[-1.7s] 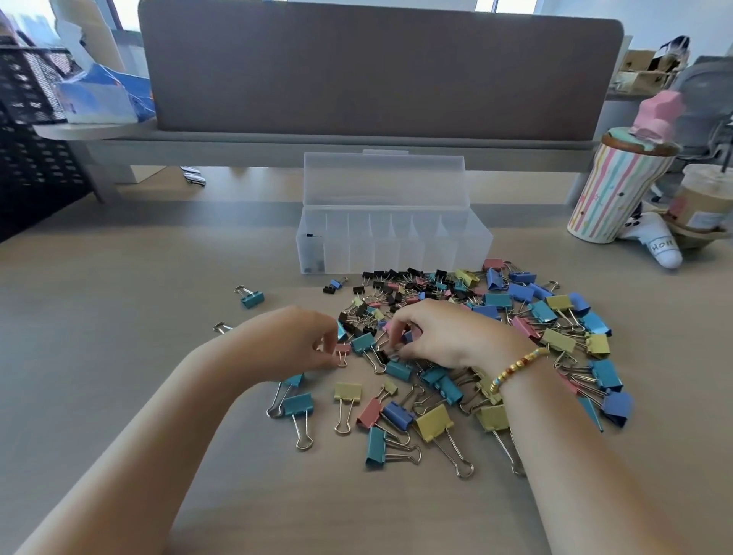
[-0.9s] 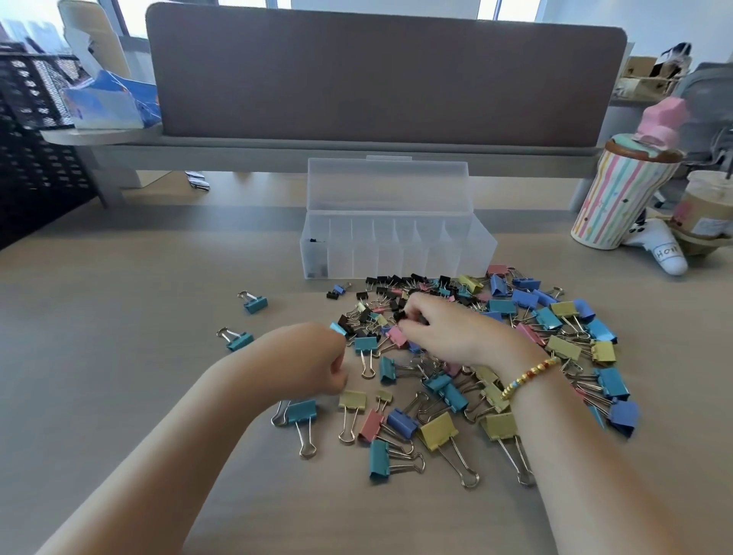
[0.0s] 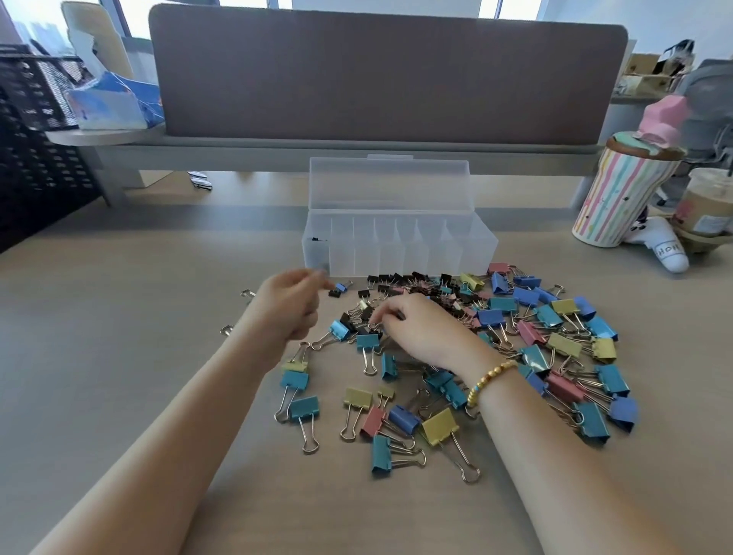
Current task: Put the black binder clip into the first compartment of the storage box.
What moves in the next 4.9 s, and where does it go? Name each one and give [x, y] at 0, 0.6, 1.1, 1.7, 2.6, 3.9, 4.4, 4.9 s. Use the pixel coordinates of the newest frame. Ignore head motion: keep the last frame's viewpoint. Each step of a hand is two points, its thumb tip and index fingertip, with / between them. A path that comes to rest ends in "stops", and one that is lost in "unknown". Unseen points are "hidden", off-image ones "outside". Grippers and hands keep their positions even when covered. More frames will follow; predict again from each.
teal binder clip: [339, 331] [309, 320] stops
left hand: [322, 276]/[331, 287] [323, 315]/[324, 296] [363, 326]/[362, 279] [351, 311]/[350, 278] [351, 314]/[337, 289] [336, 293]/[330, 287] [336, 261]/[341, 265] [334, 234]/[339, 247]
right hand: [382, 311]/[365, 325] [406, 325]/[391, 340] [379, 340]/[380, 297] [357, 315]/[355, 279] [343, 316]/[353, 280] [357, 297]/[367, 280] [366, 274]/[371, 283] [401, 219]/[393, 244]

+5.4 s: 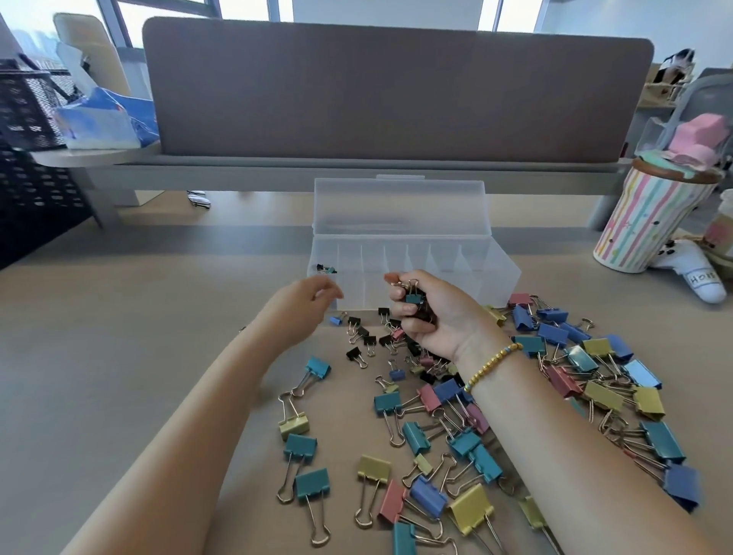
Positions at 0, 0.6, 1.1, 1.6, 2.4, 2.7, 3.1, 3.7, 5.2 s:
bunch of small mostly black binder clips: [416, 301] hidden hidden hidden [428, 319] [405, 310] hidden hidden hidden
left hand: [331, 287]/[342, 299] [332, 312]/[325, 312] [332, 286]/[341, 286] [356, 325]/[356, 325] [342, 283]/[342, 287] [334, 269]/[346, 290] [359, 326]/[344, 306] [359, 326]/[343, 330] [365, 321]/[353, 314]
right hand: [397, 279]/[389, 282] [374, 337]/[364, 314] [373, 336]/[377, 327] [391, 307]/[382, 321] [406, 296]/[393, 294] [375, 306]/[376, 310] [388, 310]/[372, 293] [374, 308]/[380, 310] [396, 324]/[393, 314]

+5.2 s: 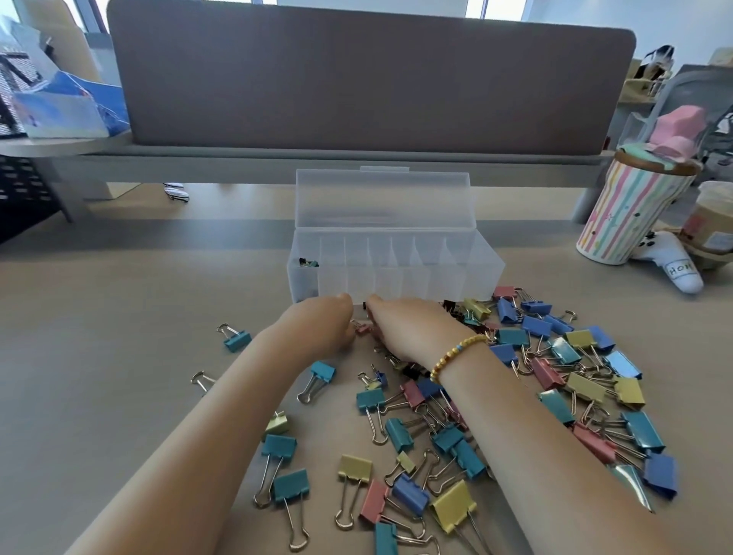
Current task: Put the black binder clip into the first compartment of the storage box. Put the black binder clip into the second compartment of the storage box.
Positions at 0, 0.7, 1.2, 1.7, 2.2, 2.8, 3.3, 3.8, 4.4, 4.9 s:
bunch of small mostly black binder clips: hidden hidden hidden [413, 270] [336, 226] [307, 260] stops
bunch of small mostly black binder clips: hidden hidden [350, 285] [312, 274] [269, 213] [291, 212] [311, 254] stops
left hand: [348, 316]/[336, 309] [337, 320]/[313, 308] [350, 295]/[351, 306] [319, 253]/[329, 256] [265, 201]/[268, 199] [272, 197]/[283, 196] [305, 196]/[319, 197] [298, 220]/[321, 206] [298, 227]/[319, 234] [324, 228]/[335, 227]
right hand: [379, 319]/[376, 308] [375, 327]/[374, 313] [383, 313]/[385, 312] [397, 252]/[396, 251] [343, 221]/[331, 212] [329, 215]/[314, 211] [353, 212]/[341, 205] [354, 222]/[335, 210] [356, 227]/[330, 224] [369, 227]/[339, 228]

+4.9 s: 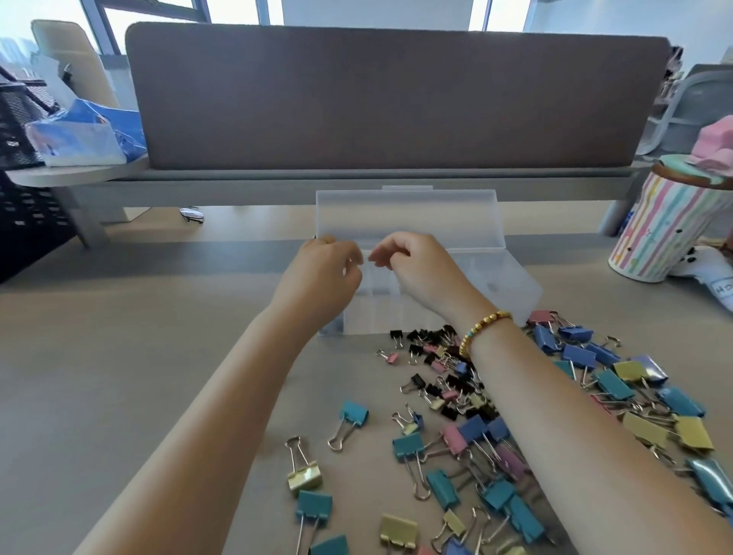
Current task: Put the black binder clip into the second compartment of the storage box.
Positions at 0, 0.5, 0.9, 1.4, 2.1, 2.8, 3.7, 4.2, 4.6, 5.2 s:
bunch of small black and colored binder clips: hidden hidden hidden hidden hidden hidden hidden [451, 358] [433, 364] [419, 361]
bunch of small black and colored binder clips: hidden hidden hidden hidden hidden hidden hidden [416, 361] [402, 362] [387, 358]
left hand: [350, 256]/[360, 254] [418, 416]/[434, 384] [418, 386]/[413, 377] [426, 416]/[413, 387] [404, 367]/[393, 354] [411, 370]/[405, 342] [469, 403]/[444, 348] [411, 389]/[409, 335] [410, 405]/[423, 329] [394, 386]/[399, 325]
right hand: [397, 255]/[366, 256] [440, 381]/[434, 377] [423, 387]/[426, 380] [452, 403]/[459, 395] [421, 510]/[413, 501] [419, 417]/[421, 403] [457, 387]/[478, 372] [461, 379]/[458, 331] [426, 422]/[414, 320] [396, 406]/[403, 326]

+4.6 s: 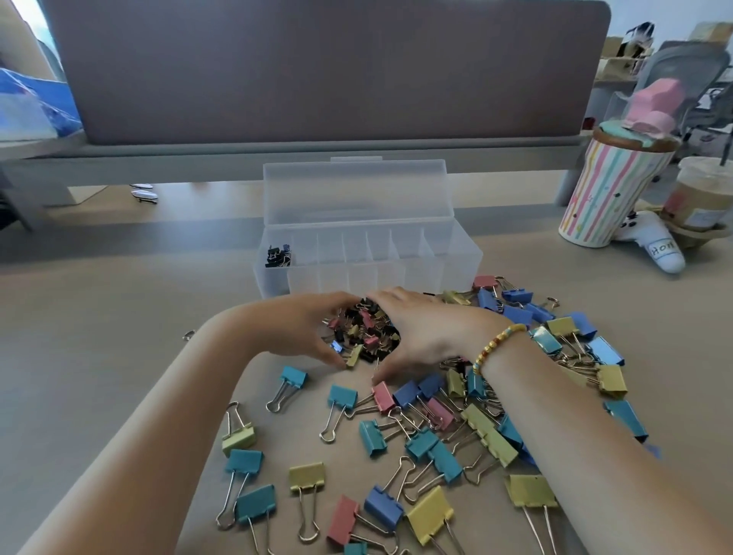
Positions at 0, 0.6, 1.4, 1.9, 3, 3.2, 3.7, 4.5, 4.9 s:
bunch of small black and colored binder clips: [376, 328] [363, 327] [355, 328] [352, 321] [392, 309] hidden hidden hidden hidden
bunch of small black and colored binder clips: [346, 328] [333, 325] [333, 328] [338, 319] hidden hidden hidden hidden [321, 285]
left hand: [351, 368]/[368, 297] [338, 351]/[347, 294] [338, 331]/[339, 314] [337, 310]/[332, 305] [323, 362]/[301, 323] [324, 344]/[306, 327] [316, 307]/[311, 327] [344, 324]/[327, 312] [319, 293]/[320, 309]
right hand: [365, 382]/[359, 288] [337, 369]/[350, 295] [335, 340]/[348, 308] [357, 319]/[358, 306] [366, 289]/[352, 285] [351, 294]/[344, 305] [332, 344]/[348, 341] [377, 274]/[367, 276] [344, 315]/[364, 301]

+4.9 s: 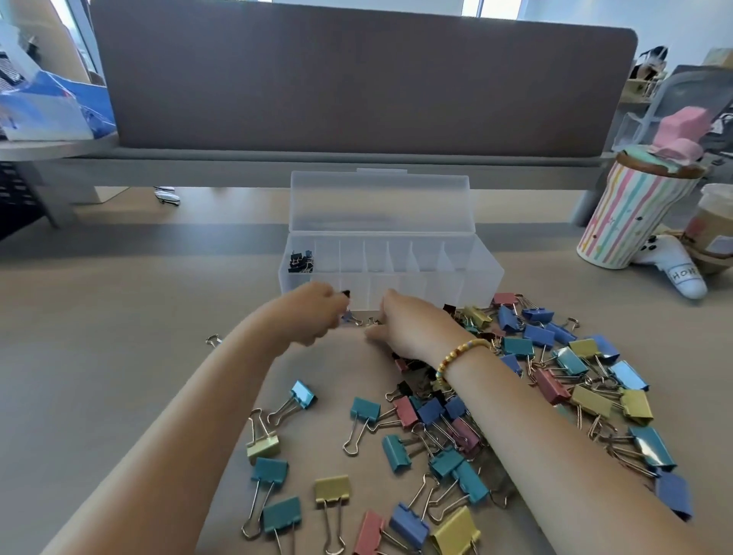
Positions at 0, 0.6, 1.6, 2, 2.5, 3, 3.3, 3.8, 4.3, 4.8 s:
bunch of small black and colored binder clips: hidden hidden hidden [477, 278] [462, 303] hidden hidden hidden hidden hidden
bunch of small black and colored binder clips: [345, 295] [329, 288] [361, 280] [374, 277] [376, 316] hidden hidden hidden hidden hidden
left hand: [342, 304]/[344, 319] [335, 280]/[332, 293] [358, 326]/[349, 321] [377, 267]/[387, 267] [398, 293]/[411, 304] [410, 383]/[383, 360] [408, 378]/[372, 360] [406, 364]/[366, 343] [399, 379]/[387, 319] [386, 364]/[364, 317]
right hand: [365, 326]/[384, 313] [365, 324]/[369, 313] [391, 325]/[383, 310] [458, 260]/[457, 259] [441, 294]/[425, 287] [426, 375]/[459, 379] [423, 384]/[456, 380] [423, 326]/[429, 340] [399, 380]/[410, 339] [396, 361]/[405, 323]

